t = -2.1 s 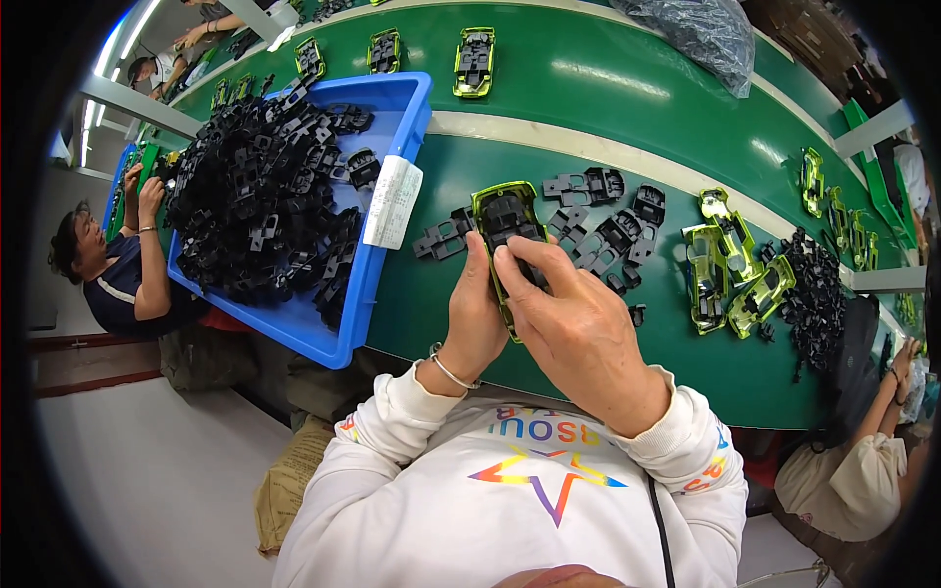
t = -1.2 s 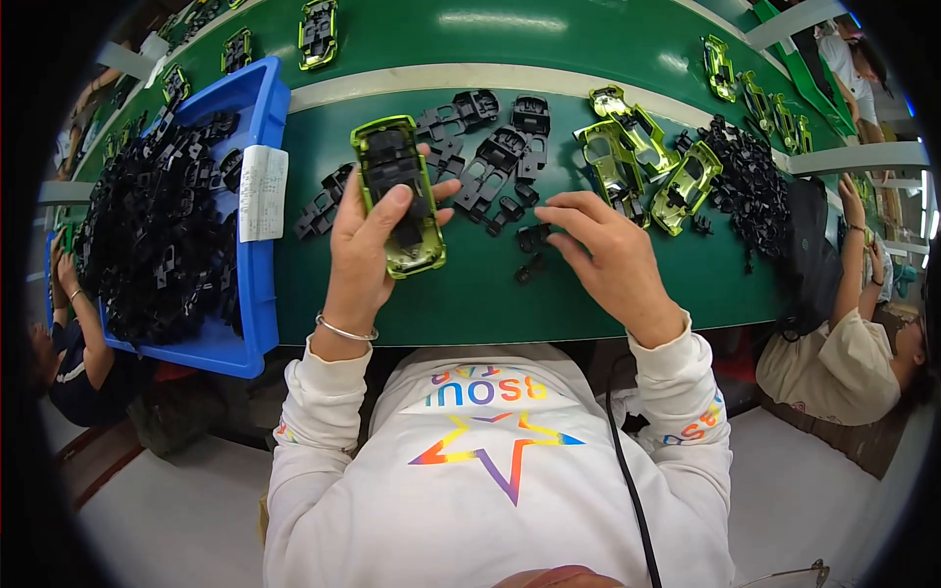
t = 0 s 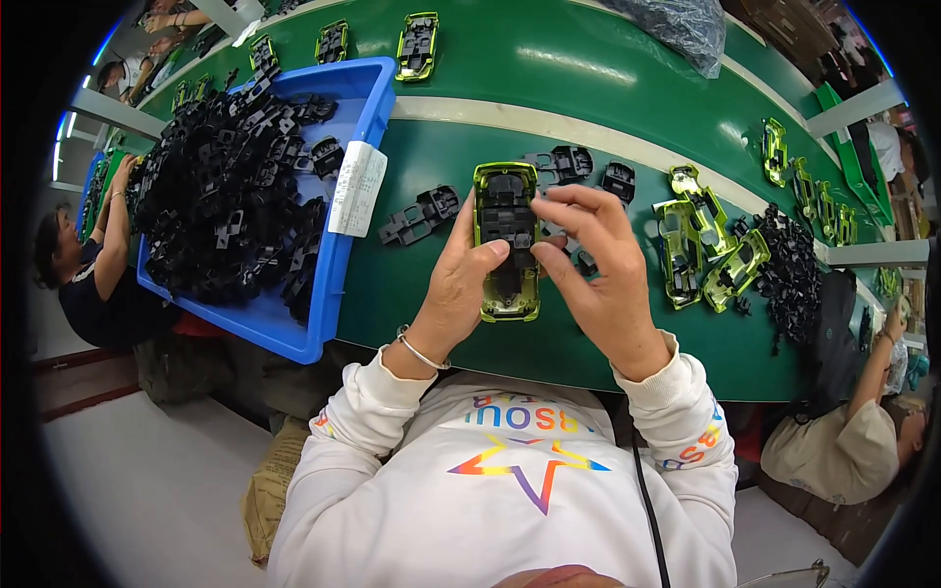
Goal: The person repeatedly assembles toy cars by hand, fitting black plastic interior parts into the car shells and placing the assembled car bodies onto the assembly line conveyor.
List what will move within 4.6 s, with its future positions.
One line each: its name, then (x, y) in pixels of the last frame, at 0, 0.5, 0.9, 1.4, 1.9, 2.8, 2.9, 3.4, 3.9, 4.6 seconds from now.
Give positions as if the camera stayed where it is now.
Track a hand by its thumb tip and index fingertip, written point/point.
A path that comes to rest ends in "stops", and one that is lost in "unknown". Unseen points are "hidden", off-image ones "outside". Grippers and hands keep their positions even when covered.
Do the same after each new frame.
lime green toy car shell: (506, 243) (516, 222) (551, 101) (527, 64) (492, 60) stops
lime green toy car shell: (678, 253) (678, 253) (678, 253) (678, 253) (678, 253) (386, 249) (384, 252) (396, 256) (377, 261) (391, 253)
black plastic car interior frame: (419, 216) (419, 216) (419, 216) (423, 198) (459, 207) (475, 206) (475, 206) (453, 195) (420, 208) (457, 247)
black plastic car interior frame: (530, 214) (530, 214) (530, 214) (530, 214) (530, 214) (530, 214) (521, 211) (478, 193) (435, 178) (445, 195)
left hand: (501, 245)/(499, 187) (510, 230)/(503, 170) (482, 220)/(443, 151) (427, 218)/(409, 176) (441, 192)/(448, 179) (334, 232)/(382, 192) (332, 234)/(378, 195) (336, 234)/(392, 200) (318, 244)/(371, 205) (341, 232)/(386, 206)
right hand: (539, 255)/(536, 215) (529, 224)/(531, 177) (566, 100)/(570, 83) (544, 67)/(560, 57) (671, 284)/(709, 240) (500, 275)/(494, 235) (493, 253)/(469, 226) (469, 238)/(456, 225) (449, 240)/(448, 210) (475, 275)/(483, 246)

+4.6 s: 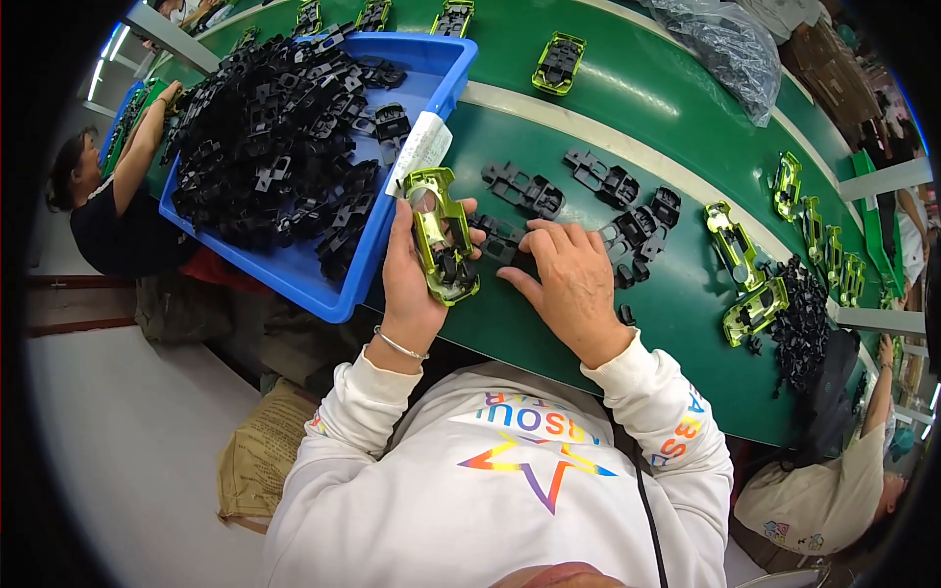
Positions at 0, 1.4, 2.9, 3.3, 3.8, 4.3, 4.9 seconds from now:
lime green toy car shell: (440, 235) (523, 219) (525, 242) (546, 273) (550, 270) (528, 236) (547, 239)
black plastic car interior frame: (507, 243) (536, 215) (537, 230) (561, 267) (572, 264) (557, 237) (561, 234)
small black plastic seat piece: (625, 315) (625, 315) (625, 315) (625, 315) (625, 315) (625, 315) (593, 273)
left hand: (395, 203)/(443, 188) (466, 187)/(542, 170) (519, 213)/(567, 213) (559, 252)/(571, 210) (574, 242)/(591, 219) (557, 218)/(570, 193) (530, 213)/(557, 186)
right hand: (517, 273)/(531, 247) (533, 268)/(561, 205) (554, 282)/(556, 227) (580, 203)/(573, 190) (649, 216)/(646, 186) (636, 344)/(646, 322) (617, 271)/(607, 250)

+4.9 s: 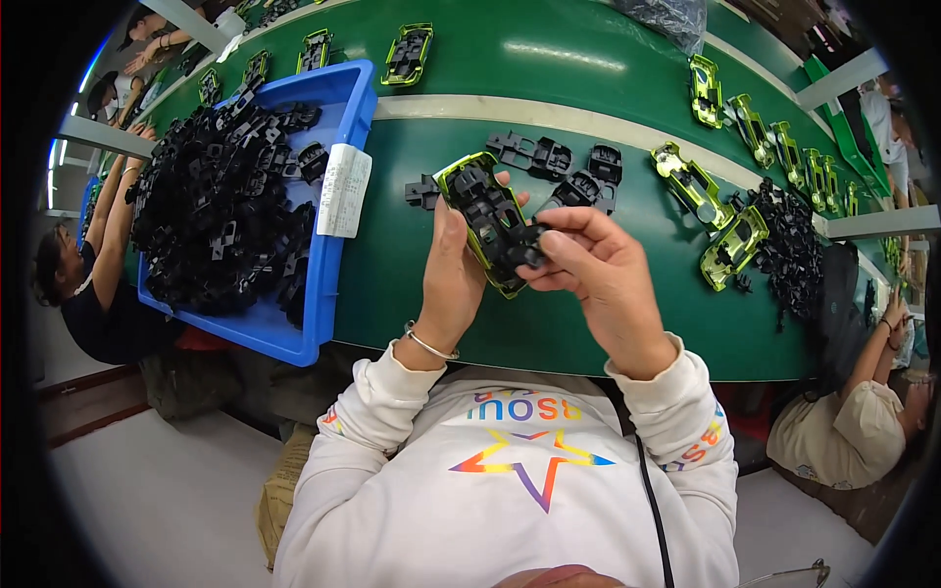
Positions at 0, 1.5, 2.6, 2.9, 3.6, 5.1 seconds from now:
lime green toy car shell: (490, 223) (479, 239) (504, 249) (506, 256) (500, 260) (472, 25)
black plastic car interior frame: (487, 216) (476, 232) (502, 242) (504, 249) (499, 253) (472, 23)
small black plastic seat piece: (526, 247) (502, 256) (510, 259) (511, 255) (502, 258) hidden
left hand: (448, 204)/(478, 169) (487, 265)/(474, 175) (500, 262)/(503, 190) (486, 253)/(512, 196) (497, 270)/(502, 197) (511, 39)/(482, 29)
right hand: (553, 238)/(542, 218) (508, 250)/(513, 231) (527, 269)/(534, 255) (532, 269)/(540, 255) (532, 278)/(529, 250) (614, 179)/(628, 151)

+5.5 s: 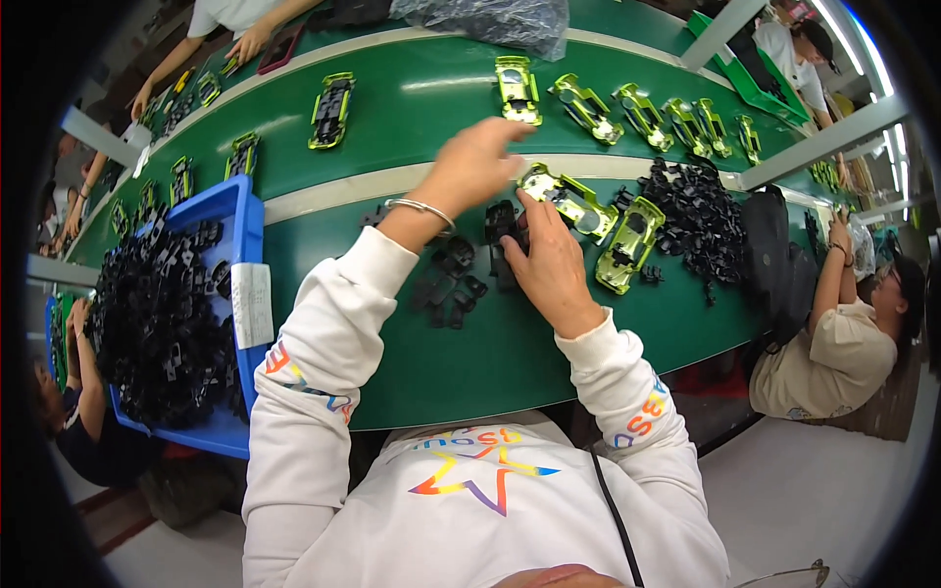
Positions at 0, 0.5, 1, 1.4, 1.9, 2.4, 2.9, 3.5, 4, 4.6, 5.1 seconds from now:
lime green toy car shell: (568, 201) (536, 175) (383, 251) (398, 295) (403, 283) (401, 283) (400, 280) (404, 295) (417, 308) (365, 284) (389, 294)
black plastic car interior frame: (504, 240) (523, 292) (518, 275) (518, 255) (406, 291) (395, 280) (392, 276) (396, 288) (407, 297) (363, 281) (382, 289)
small black plastic seat piece: (475, 287) (475, 287) (475, 287) (475, 287) hidden hidden hidden hidden hidden (473, 281) (499, 287)
left hand: (520, 162)/(524, 130) (534, 208)/(525, 156) (360, 222)/(387, 212) (409, 265)/(403, 249) (347, 266)/(397, 234) (351, 273)/(407, 243) (347, 274)/(405, 248) (392, 299)/(403, 249) (398, 300)/(412, 265) (351, 265)/(361, 232) (368, 280)/(384, 236)
right hand: (509, 243)/(522, 196) (512, 306)/(542, 252) (513, 305)/(535, 246) (531, 269)/(528, 249) (439, 317)/(428, 255) (418, 326)/(410, 268) (418, 324)/(408, 281) (435, 340)/(413, 292) (447, 330)/(423, 297) (499, 304)/(490, 291) (517, 294)/(511, 287)

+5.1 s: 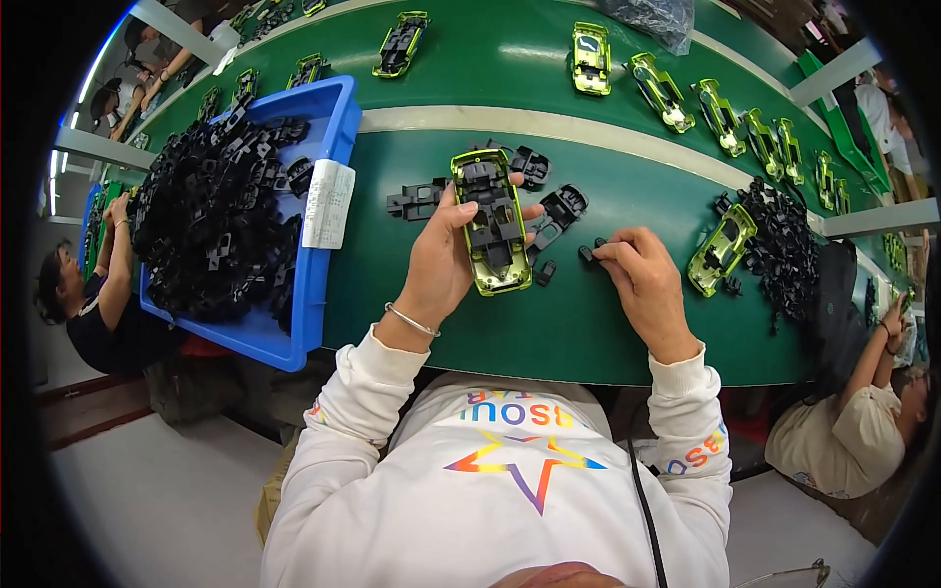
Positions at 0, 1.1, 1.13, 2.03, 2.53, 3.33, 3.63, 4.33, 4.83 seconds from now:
lime green toy car shell: (491, 222) (508, 225) (510, 226) (511, 229) (514, 236) (514, 234) (526, 205) (478, 22) (465, 17)
lime green toy car shell: (590, 57) (590, 57) (590, 57) (590, 57) (590, 57) (590, 57) (590, 57) (590, 57) (560, 42)
black plastic car interior frame: (490, 213) (508, 217) (510, 219) (509, 221) (514, 227) (514, 225) (527, 196) (478, 20) (464, 17)
black plastic car interior frame: (554, 218) (554, 218) (554, 218) (554, 218) (554, 218) (554, 218) (554, 218) (554, 218) (595, 206)
small black plastic seat piece: (593, 251) (534, 245) (525, 245) (517, 243) (518, 243) (514, 239) (513, 213) hidden hidden
left hand: (473, 202)/(496, 165) (483, 214)/(503, 174) (485, 217)/(503, 175) (503, 244)/(508, 177) (503, 250)/(508, 180) (502, 246)/(499, 189) (504, 218)/(502, 162) (452, 25)/(435, 13) (536, 63)/(516, 51)
right hand: (608, 263)/(606, 254) (570, 260)/(573, 240) (557, 259)/(559, 238) (535, 252)/(537, 236) (534, 249)/(552, 212) (527, 246)/(537, 213) (527, 220)/(536, 193) (599, 260)/(595, 237) (603, 229)/(588, 219)

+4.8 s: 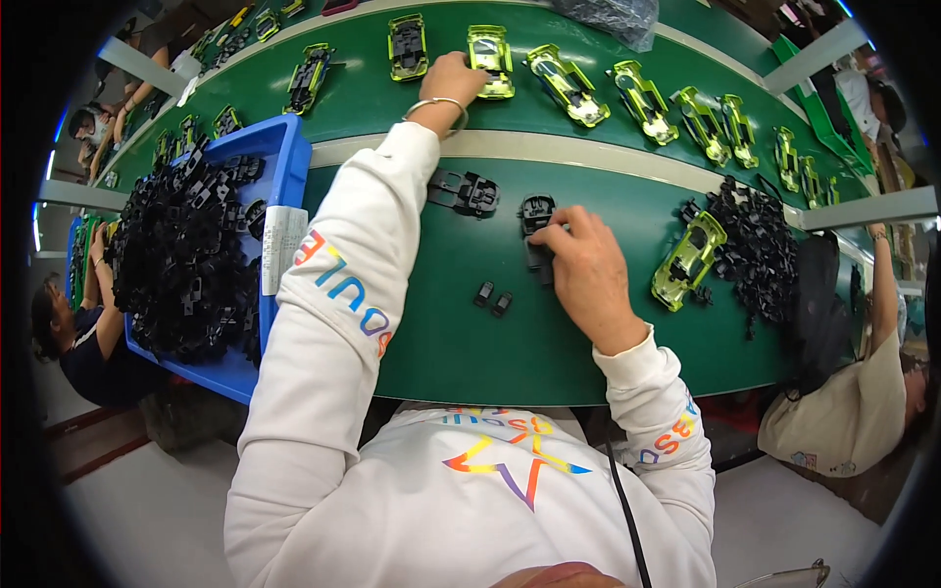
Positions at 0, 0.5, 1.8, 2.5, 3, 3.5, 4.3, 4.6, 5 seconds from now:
lime green toy car shell: (490, 62) (425, 85) (438, 243) (428, 240) (367, 244) (388, 264) (430, 270) (437, 271) (446, 274)
black plastic car interior frame: (538, 237) (579, 241) (438, 236) (427, 229) (381, 221) (404, 243) (433, 260) (436, 261) (447, 263)
small black plastic seat piece: (493, 298) (493, 298) (493, 298) (493, 298) (493, 298) (493, 295) (443, 269) (445, 267) (460, 267)
left hand: (485, 74)/(465, 63) (422, 95)/(425, 71) (404, 224)/(448, 188) (426, 229)/(452, 201) (383, 203)/(397, 174) (397, 220)/(421, 195) (430, 256)/(445, 204) (440, 271)/(445, 209) (445, 270)/(442, 207)
right hand: (557, 250)/(540, 241) (580, 257)/(593, 227) (473, 283)/(478, 234) (474, 282)/(459, 244) (525, 258)/(513, 237) (511, 305)/(508, 289) (466, 284)/(462, 269) (467, 279)/(465, 267) (486, 266)/(493, 217)

